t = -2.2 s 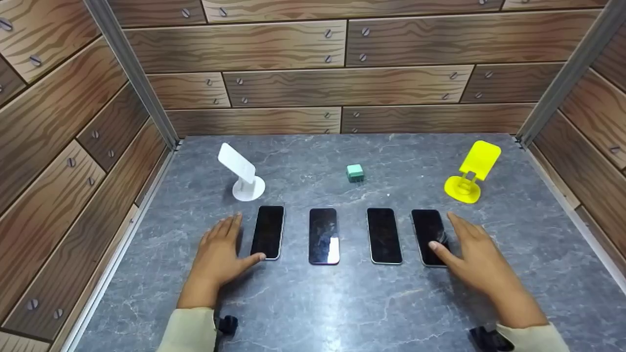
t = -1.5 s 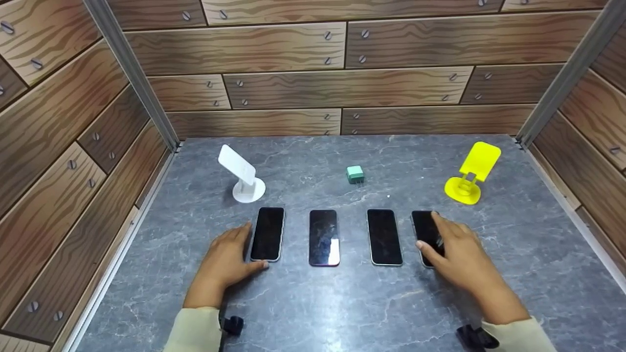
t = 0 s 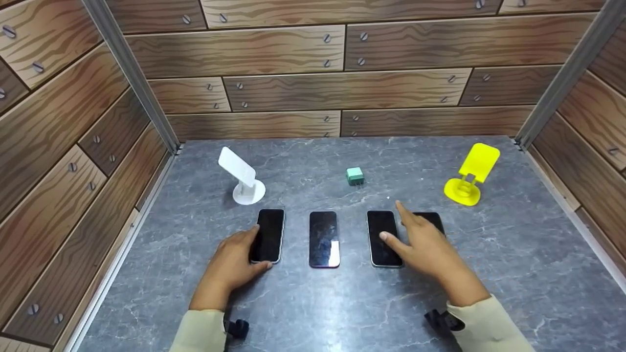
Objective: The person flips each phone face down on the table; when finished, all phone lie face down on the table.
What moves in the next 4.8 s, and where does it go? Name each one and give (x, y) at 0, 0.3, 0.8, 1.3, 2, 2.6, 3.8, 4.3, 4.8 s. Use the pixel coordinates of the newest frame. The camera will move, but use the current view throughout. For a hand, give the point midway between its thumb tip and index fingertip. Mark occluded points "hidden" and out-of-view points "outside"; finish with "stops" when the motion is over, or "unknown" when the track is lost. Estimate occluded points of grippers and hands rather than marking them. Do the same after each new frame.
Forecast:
right hand: (396, 219) (387, 220) (370, 224) (352, 226) (330, 229) (317, 231) (294, 241) (286, 244) (286, 242)

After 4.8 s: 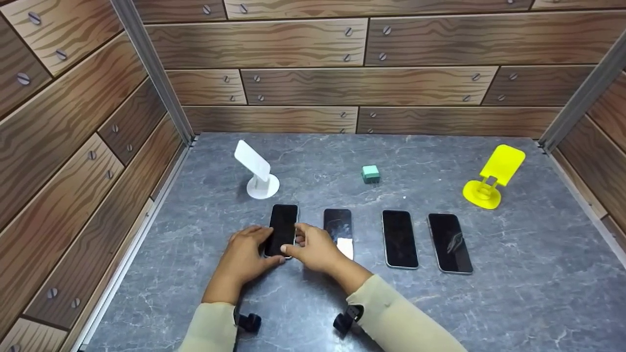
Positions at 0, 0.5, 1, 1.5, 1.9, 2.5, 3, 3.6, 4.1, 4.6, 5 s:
light blue phone: (282, 231) (281, 230) (281, 228) (282, 227) (279, 224) (273, 226) (265, 233) (269, 236) stops
right hand: (300, 238) (301, 235) (298, 245) (300, 243) (298, 238) (291, 242) (282, 254) (290, 250) stops

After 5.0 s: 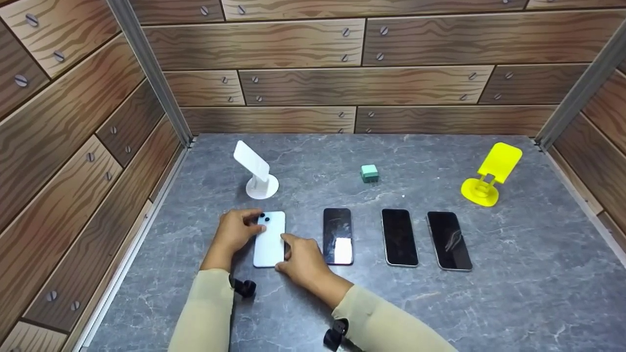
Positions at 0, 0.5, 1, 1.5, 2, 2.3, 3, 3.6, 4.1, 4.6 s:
left hand: (274, 222) (274, 223) (274, 223) (274, 223) (274, 223) (274, 222) (310, 232) (336, 249) stops
right hand: (289, 253) (289, 253) (339, 234) (357, 235) (353, 240) (354, 240) (355, 241) (355, 242) (355, 241) (357, 233)

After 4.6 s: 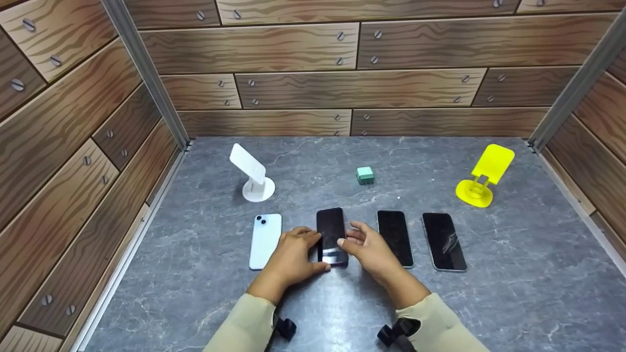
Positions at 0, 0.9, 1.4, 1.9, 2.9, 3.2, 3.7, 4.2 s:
left hand: (335, 251) (334, 246) (329, 201) (320, 212) (318, 214) (318, 214) (322, 222) (329, 224)
right hand: (352, 234) (348, 252) (343, 251) (337, 253) (343, 258) (343, 260) (346, 256) (348, 257)

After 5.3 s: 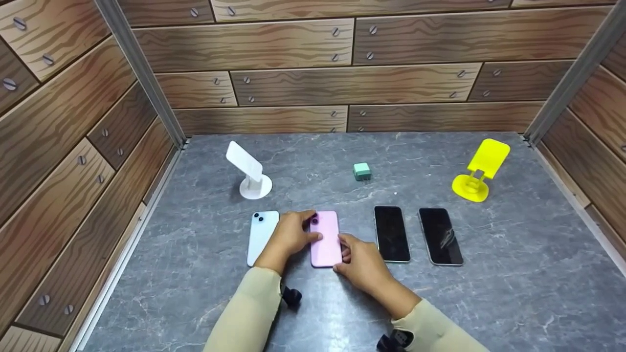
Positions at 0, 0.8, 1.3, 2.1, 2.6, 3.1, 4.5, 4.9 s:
left hand: (328, 225) (328, 226) (328, 226) (337, 222) (380, 241) (393, 249) stops
right hand: (345, 255) (388, 234) (405, 239) (405, 240) (405, 239) (404, 239) (406, 247) (406, 250)

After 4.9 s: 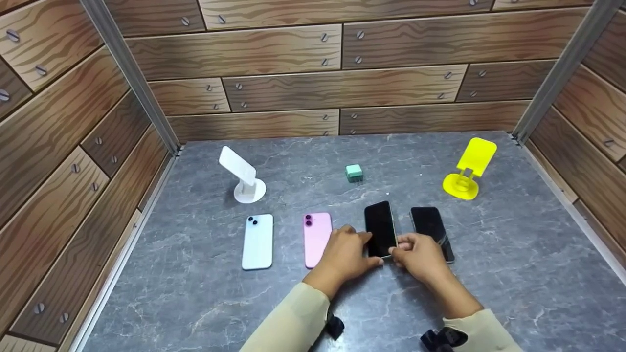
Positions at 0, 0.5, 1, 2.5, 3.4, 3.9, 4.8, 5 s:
left hand: (385, 251) (378, 221) (367, 211) (376, 212) (373, 221) (375, 225) (376, 238) (375, 239)

